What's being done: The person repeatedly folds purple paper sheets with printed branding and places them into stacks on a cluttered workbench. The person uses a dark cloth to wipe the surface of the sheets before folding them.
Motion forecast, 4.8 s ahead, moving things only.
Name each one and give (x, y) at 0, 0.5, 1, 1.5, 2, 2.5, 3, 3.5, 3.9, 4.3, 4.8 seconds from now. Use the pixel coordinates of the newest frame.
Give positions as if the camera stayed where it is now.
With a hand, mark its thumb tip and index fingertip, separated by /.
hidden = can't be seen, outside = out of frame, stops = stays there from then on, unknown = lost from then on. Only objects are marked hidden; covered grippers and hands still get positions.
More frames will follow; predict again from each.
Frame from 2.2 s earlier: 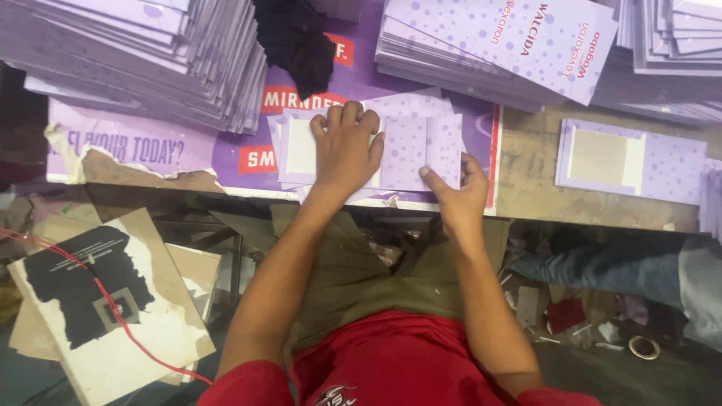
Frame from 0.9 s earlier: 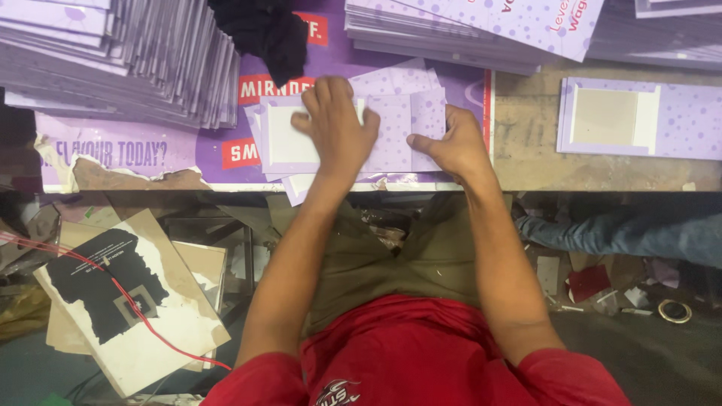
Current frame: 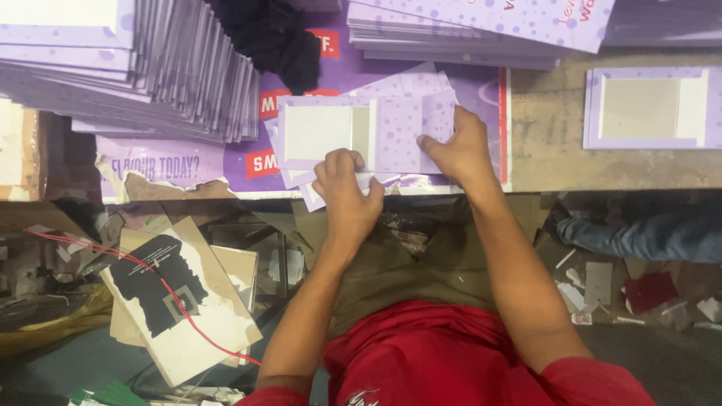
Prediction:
purple dotted sheet: (368, 134) (367, 137) (351, 131) (363, 118) (359, 134) hidden hidden hidden hidden hidden hidden
small stack of purple dotted sheets: (389, 86) (389, 86) (389, 86) (389, 86) (360, 154) (349, 125) (351, 130) (352, 129) (350, 141) (359, 143) (356, 152)
purple dotted sheet: (496, 11) (496, 11) (496, 11) (496, 11) (496, 11) (496, 11) (496, 11) (496, 11) (496, 11) (496, 11) outside
left hand: (375, 180)/(362, 158) (390, 154)/(373, 105) (374, 182)/(355, 112) (373, 171)/(346, 76) (374, 155)/(355, 93) (367, 137)/(354, 106) (255, 136)/(209, 139) (257, 134)/(272, 141) (244, 120)/(252, 138) (287, 132)/(220, 129) (343, 121)/(312, 103)
right hand: (421, 136)/(432, 116) (421, 137)/(431, 118) (374, 139)/(367, 104) (429, 121)/(456, 82) (433, 135)/(440, 110) (406, 138)/(426, 109) (411, 134)/(423, 122) (404, 153)/(413, 131) (400, 141)/(417, 115) (402, 127)/(448, 90) (614, 18)/(602, 45)

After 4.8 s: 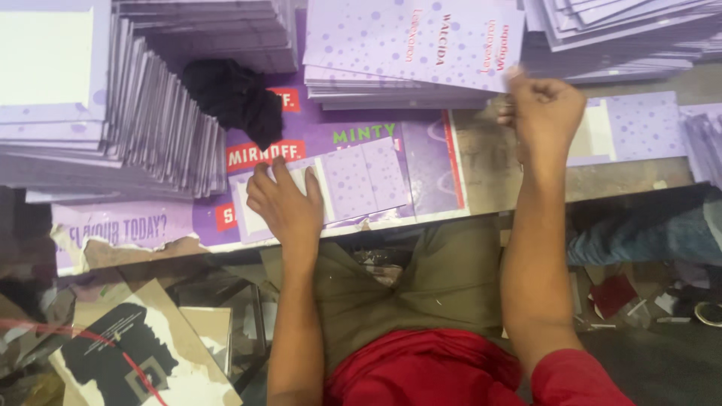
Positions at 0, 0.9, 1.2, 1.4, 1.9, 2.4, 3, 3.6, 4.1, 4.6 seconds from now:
black cloth: (237, 99) (244, 67) (293, 97) (407, 180) (290, 129) (246, 218) (356, 162) (310, 273) (325, 242) (325, 227)
purple dotted sheet: (415, 41) (361, 168) (364, 165) (349, 153) (347, 164) (317, 193) (312, 183) (314, 188) (308, 183) (325, 193)
left hand: (308, 173)/(277, 160) (263, 87)/(212, 58) (298, 119)/(258, 73) (431, 194)/(428, 152) (321, 133)/(305, 101) (256, 223)/(210, 193) (364, 189)/(358, 142) (313, 263)/(330, 246) (342, 240)/(327, 220) (350, 221)/(347, 184)
right hand: (523, 67)/(520, 88) (418, 215)/(408, 187) (420, 189)/(402, 177) (425, 180)/(399, 175) (413, 186)/(384, 186) (399, 232)/(371, 214) (399, 192)/(388, 164) (399, 184)/(393, 173) (359, 194)/(350, 150) (395, 174)/(385, 121)

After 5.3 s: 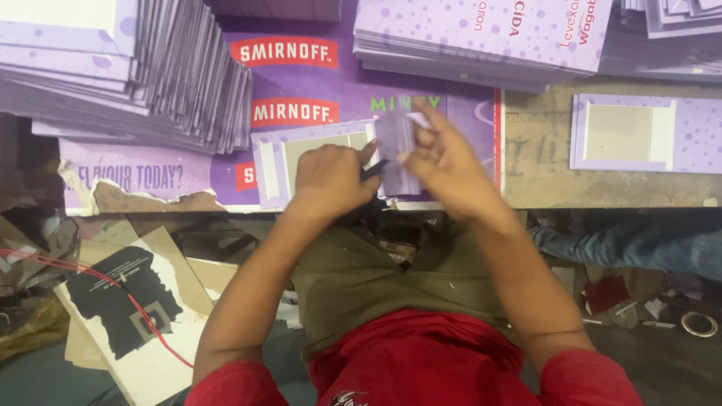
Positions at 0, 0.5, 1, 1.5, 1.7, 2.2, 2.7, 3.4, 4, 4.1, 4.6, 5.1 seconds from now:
black cloth: (368, 178) (343, 205) (293, 226) (310, 232) (312, 228) (317, 230) (321, 227) (369, 187) (371, 151) (374, 150) (390, 144) (395, 143)
purple dotted sheet: (359, 158) (354, 159) (333, 164) (345, 157) (343, 156) (352, 162) stops
bunch of purple printed sheets: (483, 25) (483, 25) (483, 25) (483, 25) (483, 25) (473, 3) (485, 22) (469, 30) (476, 24) (481, 17) outside outside
left hand: (381, 179)/(370, 153) (362, 184)/(350, 167) (295, 215)/(299, 179) (309, 207)/(308, 158) (312, 205)/(307, 157) (323, 203)/(307, 156) (327, 203)/(309, 158) (417, 82)/(390, 65) (384, 43)/(344, 37) (386, 37)/(347, 30) (416, 18)/outside (411, 29)/outside
right hand: (407, 163)/(413, 104) (381, 189)/(387, 154) (383, 180)/(384, 159) (416, 170)/(425, 167) (429, 169)/(467, 145) (571, 48)/(583, 51) (587, 75)/(589, 65) (582, 64)/(582, 56) (574, 76)/(580, 80) (574, 72)/(587, 77) (558, 62)/(601, 60) (568, 65)/(600, 62)

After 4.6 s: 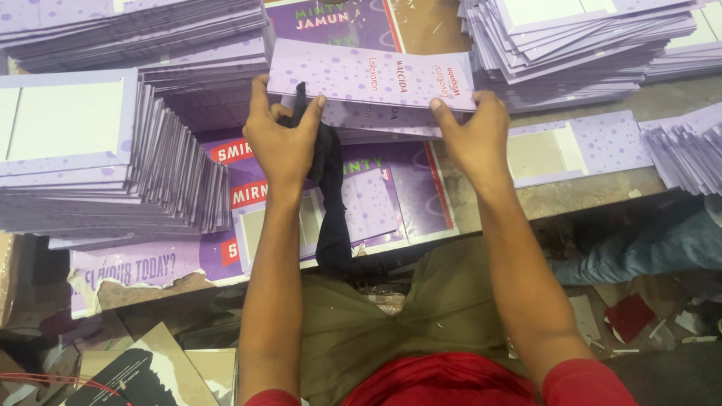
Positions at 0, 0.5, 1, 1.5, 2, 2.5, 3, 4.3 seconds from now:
black cloth: (328, 186) (331, 184) (335, 188) (339, 190) (340, 193) (342, 195) (345, 200) (378, 234)
bunch of purple printed sheets: (372, 77) (367, 70) (370, 87) (377, 75) (375, 82) (386, 79) (382, 79) (370, 99)
purple dotted sheet: hidden hidden hidden hidden hidden hidden (390, 69) (467, 240)
left hand: (321, 97)/(285, 77) (319, 105)/(272, 73) (318, 113)/(277, 94) (324, 123)/(289, 110) (327, 124)/(291, 112) (335, 127)/(305, 121) (334, 127)/(310, 122) (468, 187)/(446, 169)
right hand: (437, 104)/(469, 97) (442, 105)/(467, 98) (441, 110)/(463, 90) (450, 102)/(473, 70) (460, 102)/(475, 83) (460, 99)/(463, 89) (451, 70)/(471, 55) (500, 293)/(485, 275)

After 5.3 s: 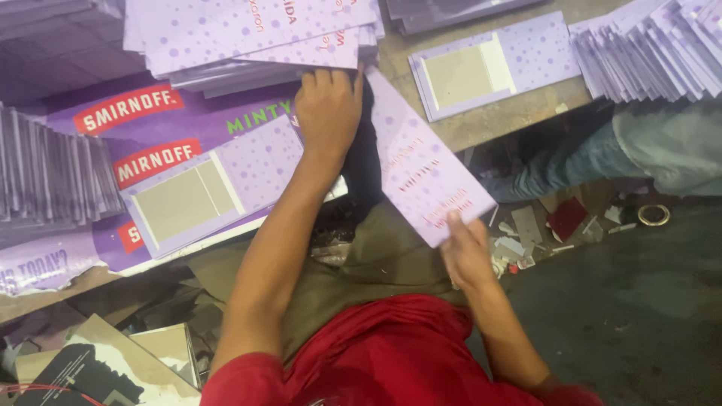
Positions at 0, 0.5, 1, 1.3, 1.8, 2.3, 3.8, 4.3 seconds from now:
black cloth: (361, 164) (297, 251) (172, 239) (225, 213) (222, 282) (47, 262) (9, 286) (9, 286)
purple dotted sheet: (415, 158) (379, 210) (254, 185) (245, 178) (243, 187) (233, 188) (230, 189) (205, 191)
left hand: (361, 68)/(341, 82) (288, 207)/(287, 174) (194, 201)/(177, 205) (314, 171)/(304, 169) (209, 238)/(238, 264) outside (257, 243)/(205, 166) (229, 221)/(184, 145)
right hand: (452, 213)/(442, 198) (501, 238)/(505, 219) (321, 163)/(305, 154) (322, 138)/(307, 153) (306, 152)/(293, 154) (284, 157)/(284, 133) (294, 178)/(298, 159) (292, 186)/(300, 148)

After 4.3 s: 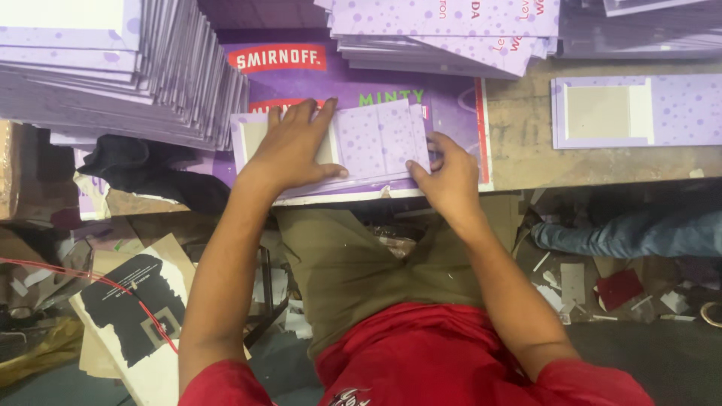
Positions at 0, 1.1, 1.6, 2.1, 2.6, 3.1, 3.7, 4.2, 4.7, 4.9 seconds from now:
small stack of purple dotted sheets: (336, 158) (356, 161) (292, 137) (319, 193) (371, 139) (382, 140) (364, 129) stops
bunch of purple printed sheets: (446, 16) (446, 16) (446, 16) (446, 16) (446, 16) outside (461, 13) stops
purple dotted sheet: hidden hidden hidden hidden hidden (464, 26) (405, 137) (414, 159) (356, 122) (370, 131)
left hand: (346, 181)/(333, 98) (379, 166)/(360, 145) (289, 127)/(268, 121) (316, 187)/(299, 160) (386, 123)/(395, 91) (386, 44)/(399, 21) (411, 134)/(389, 100) (346, 136)/(311, 102) (319, 140)/(270, 118) (333, 153)/(299, 129)
right hand: (410, 168)/(429, 135) (420, 156)/(443, 118) (413, 159)/(423, 132) (431, 180)/(449, 127) (442, 148)/(459, 128) (448, 149)/(461, 136) (470, 146)/(443, 139) (488, 197)/(463, 168) (448, 137)/(470, 103) (430, 154)/(469, 104)

